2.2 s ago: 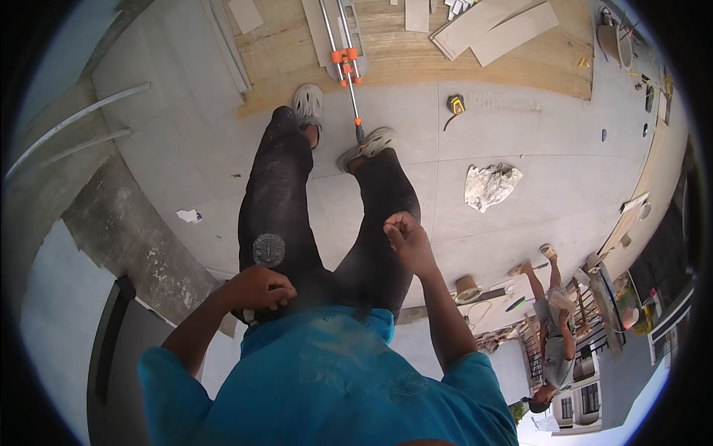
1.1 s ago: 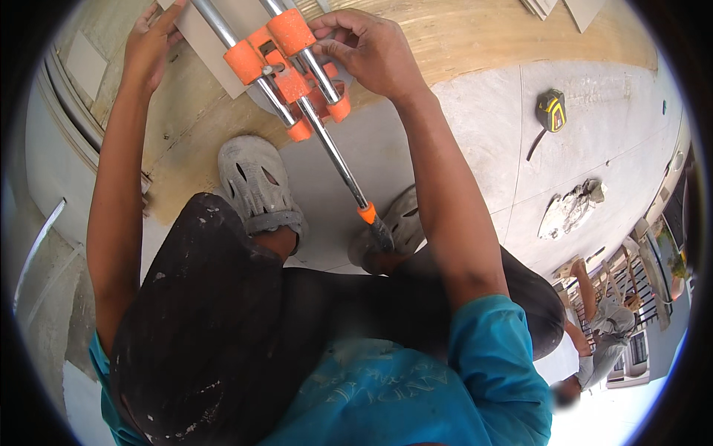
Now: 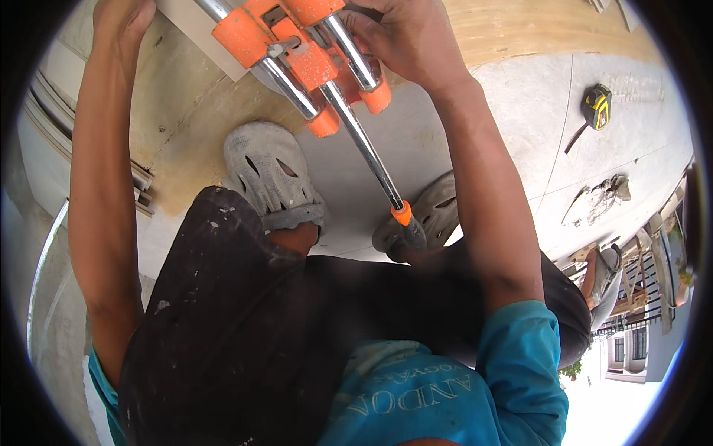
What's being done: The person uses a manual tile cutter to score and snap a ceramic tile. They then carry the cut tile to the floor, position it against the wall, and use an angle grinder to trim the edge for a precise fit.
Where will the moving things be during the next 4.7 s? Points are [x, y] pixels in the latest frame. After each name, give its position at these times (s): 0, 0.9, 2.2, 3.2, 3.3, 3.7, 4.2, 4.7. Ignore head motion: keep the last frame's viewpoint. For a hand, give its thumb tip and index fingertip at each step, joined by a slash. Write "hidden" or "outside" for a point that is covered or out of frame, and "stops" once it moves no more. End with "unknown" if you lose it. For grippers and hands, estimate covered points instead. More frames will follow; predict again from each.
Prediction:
long beige ceramic tile: [203, 28] hidden hidden hidden hidden [99, 28] [172, 26] [158, 105]
right hand: [347, 16]/outside [351, 29]/[339, 17] [356, 29]/[340, 22] [365, 25]/[350, 12] [361, 19]/[348, 6] [358, 36]/[348, 8] [360, 48]/[352, 2] [382, 13]/outside

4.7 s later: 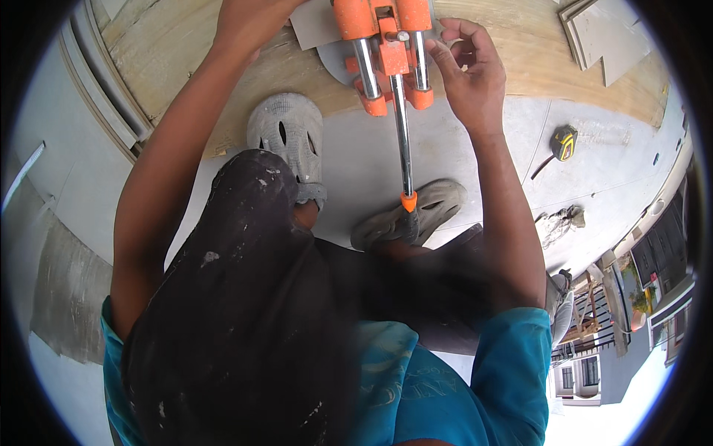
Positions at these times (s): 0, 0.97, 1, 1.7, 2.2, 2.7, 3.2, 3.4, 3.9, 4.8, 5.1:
long beige ceramic tile: [316, 22] [329, 29] [330, 27] [322, 21] [303, 28] outside outside outside outside outside outside
manual tile cutter with orange sliding handle: [388, 31] [394, 52] [392, 50] [376, 15] [393, 28] [407, 73] [415, 44] [420, 52] [404, 98] [413, 64] [412, 51]
left hand: outside outside outside outside [398, 64]/[368, 20] [389, 65]/[346, 43] [354, 65]/[331, 52] [357, 60]/[337, 47] [357, 54]/[348, 39] [314, 21]/[317, 22] [315, 35]/[319, 32]
right hand: [435, 42]/[443, 32] [420, 253]/[429, 243] [421, 253]/[430, 244] [422, 240]/[426, 237] [417, 240]/[426, 227] [396, 250]/[418, 220] [384, 267]/[417, 223] [386, 267]/[421, 221] [393, 259]/[423, 221] stops

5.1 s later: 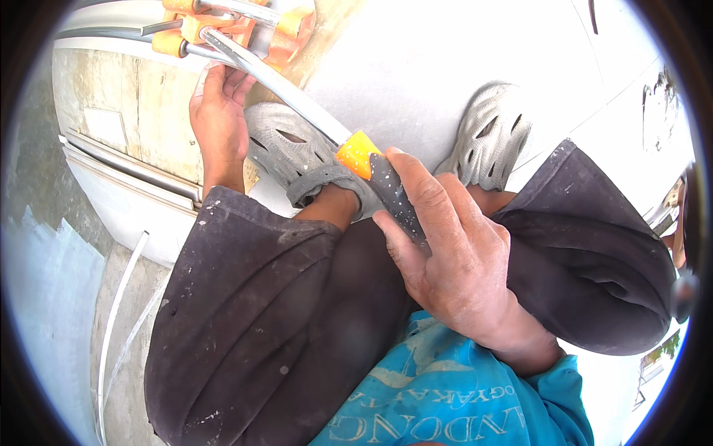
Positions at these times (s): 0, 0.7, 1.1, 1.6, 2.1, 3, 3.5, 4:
long beige ceramic tile: [111, 43] [111, 40] [133, 40] [213, 32] [229, 20] [229, 15] [136, 12] [152, 3]
manual tile cutter with orange sliding handle: [200, 29] [202, 27] [202, 23] [216, 10] outside outside [251, 2] [259, 5]
left hand: [214, 62]/[228, 52] [225, 60]/[239, 48] [198, 57]/[204, 59] [141, 17]/[145, 21] [146, 5]/[112, 35] [143, 1]/[116, 29] [152, 7]/[113, 32] [109, 9]/[102, 35]
right hand: [394, 225]/[400, 154] [403, 223]/[412, 157] [407, 208]/[416, 150] [416, 196]/[430, 142] [434, 183]/[443, 119] [439, 184]/[449, 120] [434, 183]/[434, 126] [433, 182]/[433, 127]

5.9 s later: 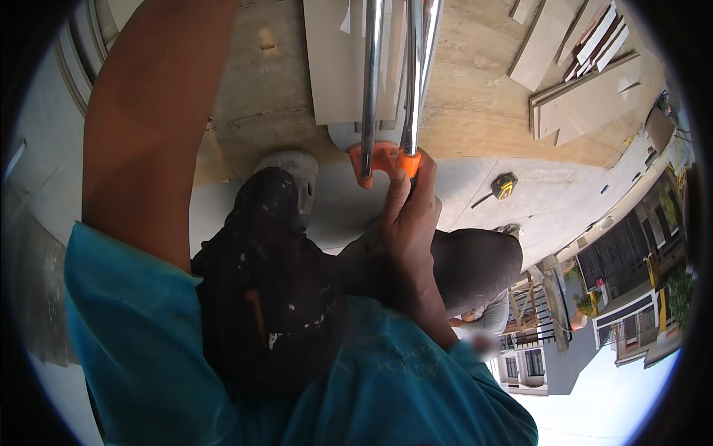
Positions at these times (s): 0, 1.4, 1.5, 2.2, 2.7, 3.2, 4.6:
long beige ceramic tile: hidden outside outside outside outside outside [332, 16]
manual tile cutter with orange sliding handle: [410, 61] hidden hidden hidden hidden hidden [397, 31]

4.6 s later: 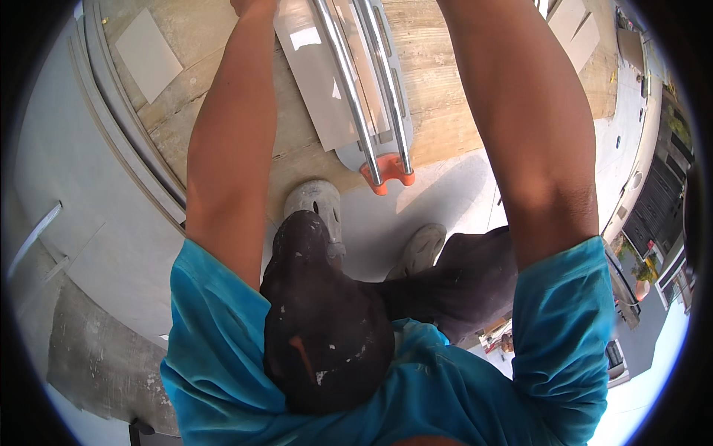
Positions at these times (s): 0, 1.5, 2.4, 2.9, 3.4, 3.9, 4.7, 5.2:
long beige ceramic tile: [317, 67] [593, 438] [653, 346] [659, 317] [633, 298] [615, 323] [586, 338] [568, 342]
right hand: outside [564, 445]/[568, 432] [555, 397]/[551, 396] [559, 361]/[557, 361] [625, 344]/[622, 348] [613, 339]/[611, 338] [590, 355]/[589, 353] [575, 350]/[574, 348]

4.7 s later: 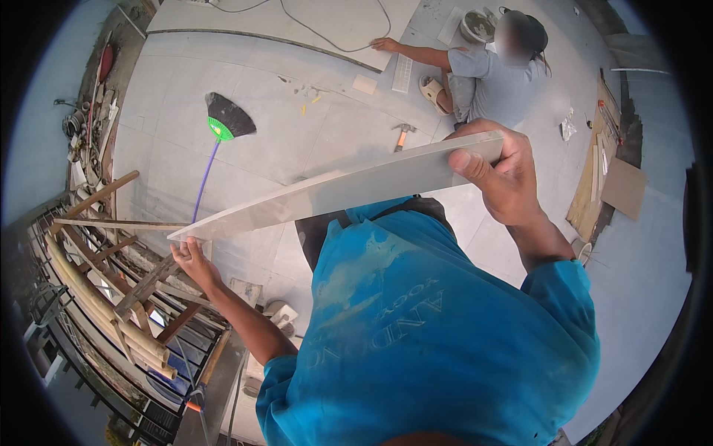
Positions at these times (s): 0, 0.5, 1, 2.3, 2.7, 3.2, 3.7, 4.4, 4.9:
long beige ceramic tile: [334, 192] [272, 102] [261, 70] [313, 53] stops
left hand: [191, 237]/[176, 240] [175, 101]/[174, 104] [198, 61]/[192, 65] [259, 41]/[254, 41] [261, 38]/[256, 39] [260, 36]/[258, 37] [260, 35]/[260, 36] [266, 36]/[265, 38] [267, 36]/[266, 37]
right hand: [452, 158]/[446, 154] [388, 78]/[392, 83] [341, 82]/[348, 86] [363, 72]/[370, 74] [367, 69]/[372, 71] [370, 68]/[370, 70] [373, 70]/[375, 71] [378, 72]/[381, 73] [379, 72]/[382, 74]

